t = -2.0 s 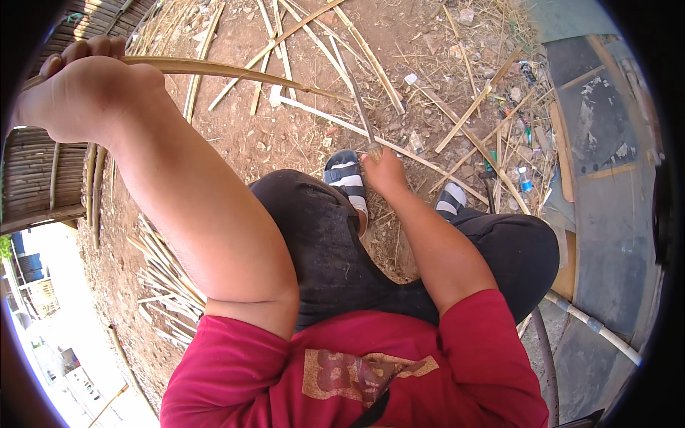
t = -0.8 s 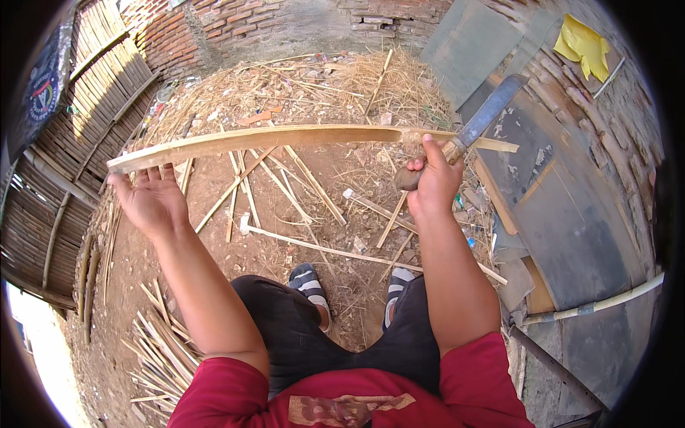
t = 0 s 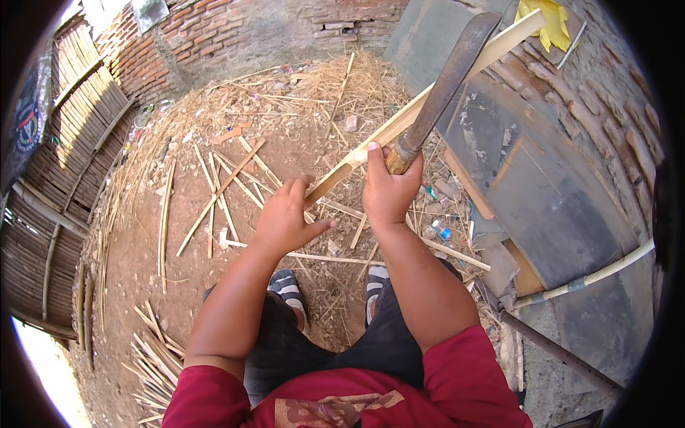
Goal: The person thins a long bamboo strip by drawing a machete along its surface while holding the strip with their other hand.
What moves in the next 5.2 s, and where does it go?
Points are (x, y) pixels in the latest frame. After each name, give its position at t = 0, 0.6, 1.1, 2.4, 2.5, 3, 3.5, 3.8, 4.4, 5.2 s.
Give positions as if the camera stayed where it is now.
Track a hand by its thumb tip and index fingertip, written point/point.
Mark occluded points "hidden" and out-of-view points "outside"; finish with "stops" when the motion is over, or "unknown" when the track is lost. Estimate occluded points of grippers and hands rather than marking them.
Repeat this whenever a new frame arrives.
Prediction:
long pale bamboo strip: (369, 149) (306, 113) (294, 150) (288, 169) (289, 169) (287, 173) (290, 177) (298, 189) (298, 172) (285, 170)
machete with wooden handle: (438, 96) (319, 109) (284, 159) (363, 116) (337, 132) (342, 134) (351, 126) (291, 195) (275, 203) (282, 185)
left hand: (331, 220)/(310, 180) (265, 184)/(245, 192) (241, 214)/(228, 224) (234, 221)/(224, 226) (236, 222)/(225, 227) (236, 224)/(225, 229) (241, 223)/(230, 228) (243, 225)/(232, 229) (251, 218)/(245, 218) (253, 216)/(243, 223)
right hand: (374, 144)/(392, 142) (370, 159)/(379, 140) (355, 176)/(355, 155) (385, 163)/(395, 150) (373, 173)/(381, 157) (378, 172)/(385, 156) (377, 168)/(387, 152) (349, 199)/(351, 185) (339, 204)/(340, 191) (344, 195)/(346, 180)

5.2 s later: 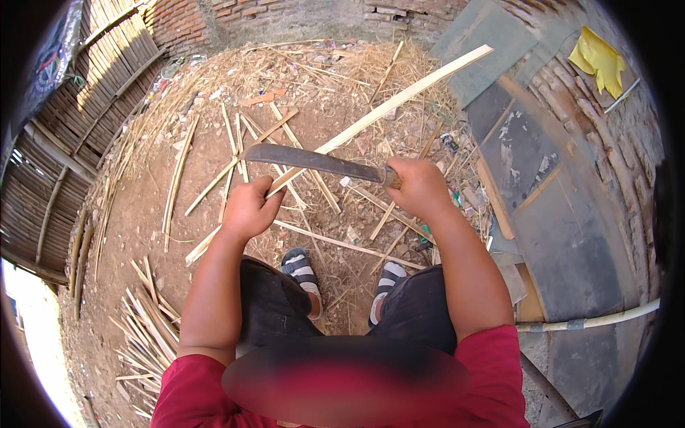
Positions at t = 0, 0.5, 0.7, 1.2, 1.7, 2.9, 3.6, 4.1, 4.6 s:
long pale bamboo strip: (329, 147) (337, 143) (349, 143) (341, 163) (348, 158) (332, 154) (326, 152) (343, 152) (324, 166)
machete with wooden handle: (323, 163) (350, 129) (333, 149) (346, 150) (341, 166) (363, 140) (414, 107) (340, 159) (379, 137)
left hand: (284, 190)/(271, 196) (283, 193)/(269, 199) (279, 195)/(265, 199) (281, 202)/(262, 208) (270, 199)/(256, 202) (264, 197)/(252, 199) (257, 195)/(246, 196) (273, 194)/(246, 201) (282, 189)/(256, 196)
right hand: (388, 186)/(393, 171) (400, 170)/(410, 160) (397, 170)/(407, 159) (402, 173)/(409, 163) (401, 185)/(407, 172) (410, 171)/(420, 164) (439, 158)/(447, 151) (405, 176)/(411, 166) (418, 175)/(429, 163)

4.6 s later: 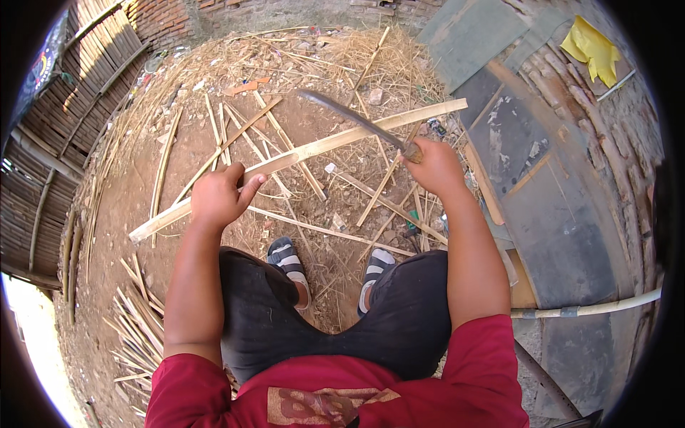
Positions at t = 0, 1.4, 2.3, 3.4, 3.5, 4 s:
long pale bamboo strip: (306, 152) (307, 137) (307, 136) (313, 145) (312, 146) (307, 147)
machete with wooden handle: (363, 122) (379, 113) (395, 99) (405, 88) (409, 90) (371, 103)
left hand: (263, 178)/(237, 186) (247, 175)/(223, 187) (256, 173)/(241, 189) (259, 179)/(239, 192) stops
right hand: (404, 160)/(415, 148) (410, 158)/(419, 149) (412, 149)/(424, 134) (418, 144)/(427, 138) (425, 142)/(435, 136) (403, 152)/(410, 144)

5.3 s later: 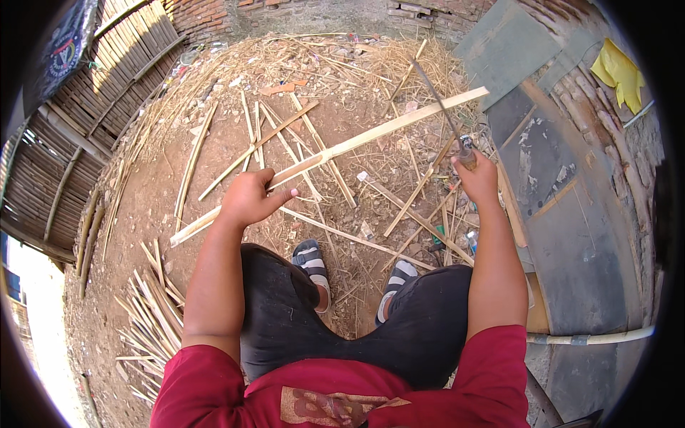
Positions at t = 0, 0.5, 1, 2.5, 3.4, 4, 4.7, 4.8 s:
long pale bamboo strip: (340, 149) (356, 150) (347, 144) (359, 137) (347, 135) (349, 139) (355, 145) (357, 147)
machete with wooden handle: (443, 109) (364, 162) (354, 156) (351, 145) (377, 116) (391, 114) (385, 120) (365, 138)
left hand: (295, 195)/(266, 193) (297, 195)/(269, 196) (297, 187)/(271, 191) (311, 192)/(287, 194) (302, 185)/(277, 188) (304, 185)/(280, 188) (308, 188)/(285, 189) (310, 189)/(287, 189)
right hand: (452, 160)/(460, 153) (426, 179)/(431, 167) (418, 180)/(424, 170) (407, 177)/(413, 164) (420, 165)/(427, 153) (421, 156)/(434, 149) (420, 166)/(431, 157) (413, 174)/(421, 162)

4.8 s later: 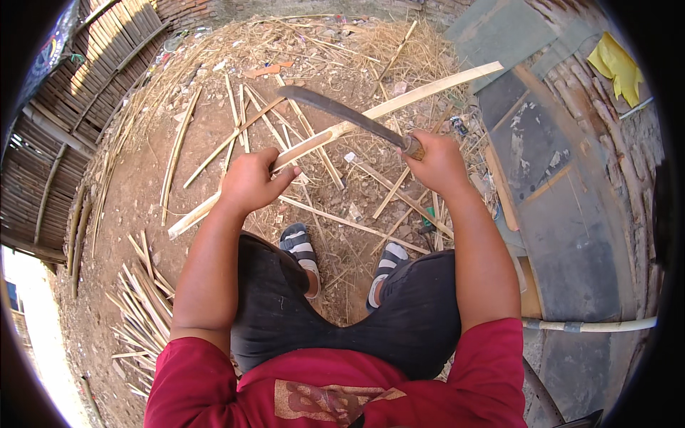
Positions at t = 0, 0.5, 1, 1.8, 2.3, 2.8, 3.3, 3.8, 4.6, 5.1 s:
long pale bamboo strip: (346, 126) (344, 130) (345, 132) (344, 137) (338, 126) (327, 112) (335, 116) (328, 115) (327, 124) (325, 118)
machete with wooden handle: (354, 118) (386, 99) (403, 93) (364, 122) (426, 86) (408, 86) (342, 131) (410, 90) (352, 126) (366, 114)
left hand: (296, 171)/(272, 171) (292, 174)/(266, 175) (292, 174)/(267, 174) (291, 171)/(268, 172) (282, 166)/(256, 170) (274, 161)/(249, 169) (278, 167)/(251, 173) (280, 162)/(253, 169) (278, 158)/(252, 169) (283, 154)/(254, 165)
right hand: (404, 155)/(413, 143) (416, 148)/(427, 137) (428, 142)/(442, 131) (405, 158)/(418, 146) (436, 140)/(452, 131) (433, 138)/(441, 134) (407, 152)/(414, 139) (432, 142)/(442, 136) (405, 161)/(413, 148) (410, 157)/(421, 144)

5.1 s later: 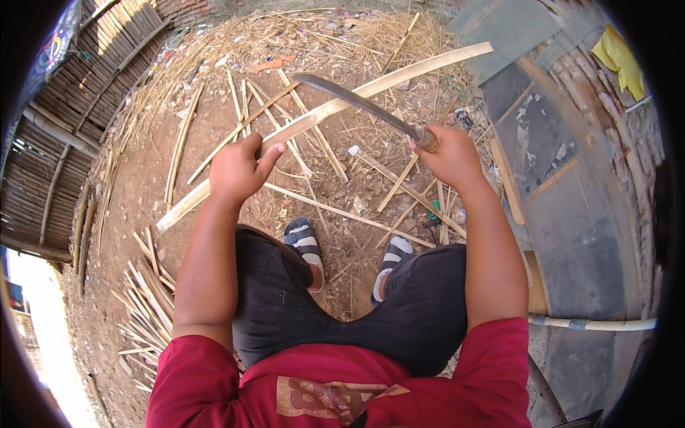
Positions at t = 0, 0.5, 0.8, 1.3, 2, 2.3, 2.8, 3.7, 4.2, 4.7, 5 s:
long pale bamboo strip: (325, 110) (336, 115) (337, 121) (341, 119) (339, 115) (334, 120) (335, 116) (332, 113) (341, 112) (330, 109) (333, 115)
machete with wooden handle: (368, 106) (411, 87) (347, 118) (344, 128) (335, 124) (423, 88) (362, 107) (436, 79) (345, 123) (382, 95) (362, 110)
right hand: (413, 148)/(424, 136) (433, 137)/(450, 124) (403, 153)/(415, 139) (396, 161)/(404, 144) (395, 151)/(410, 138) (437, 137)/(449, 129) (405, 147)/(417, 134) (442, 132)/(461, 125) (400, 154)/(408, 136) (416, 141)/(429, 125) (409, 148)/(419, 132)

